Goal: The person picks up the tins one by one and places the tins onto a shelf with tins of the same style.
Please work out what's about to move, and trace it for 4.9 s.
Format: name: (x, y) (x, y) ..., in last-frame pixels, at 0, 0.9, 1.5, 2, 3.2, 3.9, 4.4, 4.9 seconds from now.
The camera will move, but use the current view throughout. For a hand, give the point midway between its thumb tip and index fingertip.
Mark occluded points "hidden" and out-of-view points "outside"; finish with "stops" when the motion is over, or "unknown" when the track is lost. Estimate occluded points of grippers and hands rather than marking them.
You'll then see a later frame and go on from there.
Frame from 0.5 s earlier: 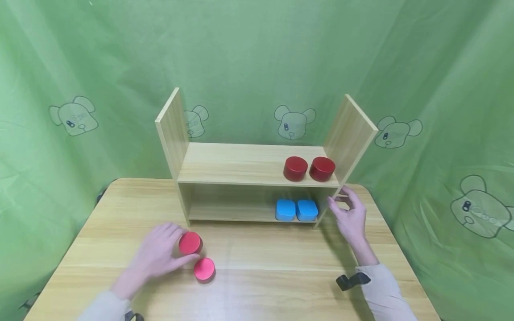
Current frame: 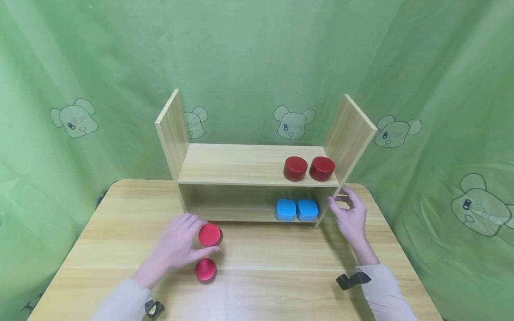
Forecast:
round red tin: (210, 235) (238, 215) (251, 202) (261, 190) (269, 169) stops
left hand: (228, 235) (255, 216) (267, 201) (276, 190) (283, 171) (284, 168) (275, 169) (261, 181)

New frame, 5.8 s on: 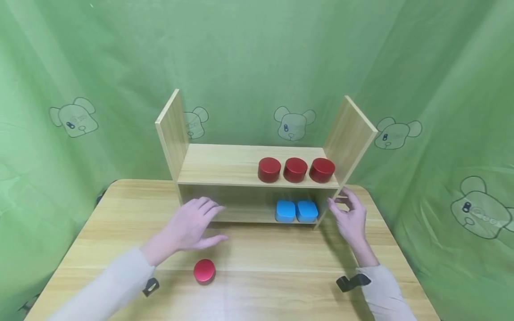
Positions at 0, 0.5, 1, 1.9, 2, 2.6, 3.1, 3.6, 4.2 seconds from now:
round red tin: (205, 271) (205, 271) (205, 271) (204, 271) (204, 271) (207, 264) (212, 255) (219, 242) (229, 225)
left hand: (240, 222) (233, 246) (227, 263) (220, 271) (219, 272) (221, 266) (226, 255) (233, 242) (241, 225)

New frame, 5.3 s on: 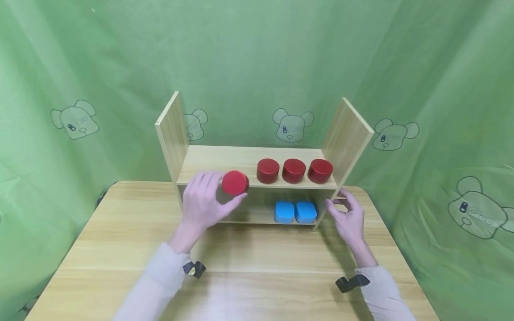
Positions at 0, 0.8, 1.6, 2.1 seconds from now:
round red tin: (235, 184) (239, 174) (242, 170) (242, 170)
left hand: (249, 185) (252, 178) stops

